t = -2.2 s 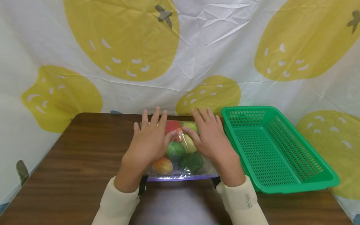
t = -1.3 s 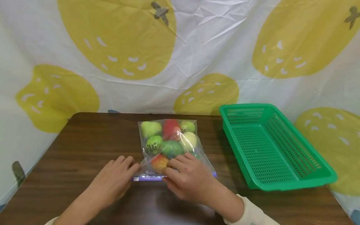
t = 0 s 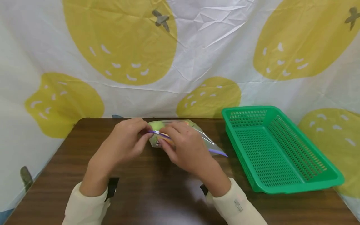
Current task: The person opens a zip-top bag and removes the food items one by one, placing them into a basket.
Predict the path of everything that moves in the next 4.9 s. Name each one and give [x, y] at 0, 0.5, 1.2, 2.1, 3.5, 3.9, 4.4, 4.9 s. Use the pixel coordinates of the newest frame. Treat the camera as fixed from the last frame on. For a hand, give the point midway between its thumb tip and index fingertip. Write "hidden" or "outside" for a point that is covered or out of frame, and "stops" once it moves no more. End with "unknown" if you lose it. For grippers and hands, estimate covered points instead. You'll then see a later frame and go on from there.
clear zip-top bag with purple seal: [186, 136] [187, 135] [186, 136] [181, 135] [171, 133] [169, 133] [168, 132] [166, 132]
left hand: [151, 133] [156, 131] [158, 133] [156, 128] [148, 124] [146, 123] [141, 122] [134, 121]
right hand: [159, 134] [161, 130] [162, 133] [167, 129] [177, 125] [181, 123] [183, 122] [188, 120]

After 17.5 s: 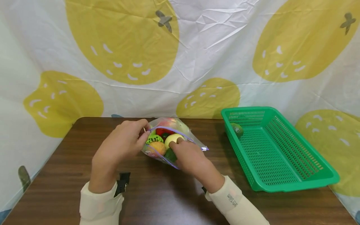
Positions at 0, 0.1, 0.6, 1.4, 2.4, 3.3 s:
green lime-like fruit: [172, 155] [172, 155] [173, 154] [177, 152] [201, 112] hidden
right hand: [173, 150] [173, 150] [175, 150] [178, 149] [198, 114] unknown

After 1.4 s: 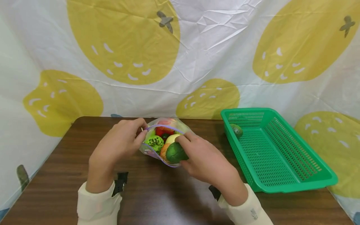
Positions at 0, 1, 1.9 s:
green lime-like fruit: [177, 153] [201, 113] hidden
right hand: [178, 149] [198, 115] unknown

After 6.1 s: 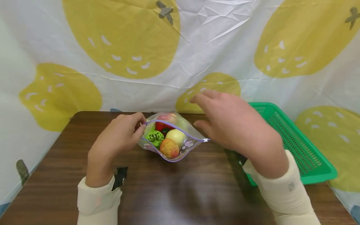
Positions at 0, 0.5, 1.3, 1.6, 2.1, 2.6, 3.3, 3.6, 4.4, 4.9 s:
orange-red fruit: [169, 148] [169, 148] [166, 148] [166, 149] [166, 149] [165, 149] [166, 147] [166, 147] [170, 147] [175, 140]
right hand: [192, 115] [166, 145] [164, 145] [164, 145] [164, 146] [165, 146] [166, 144] [165, 143] [167, 144] [170, 138]

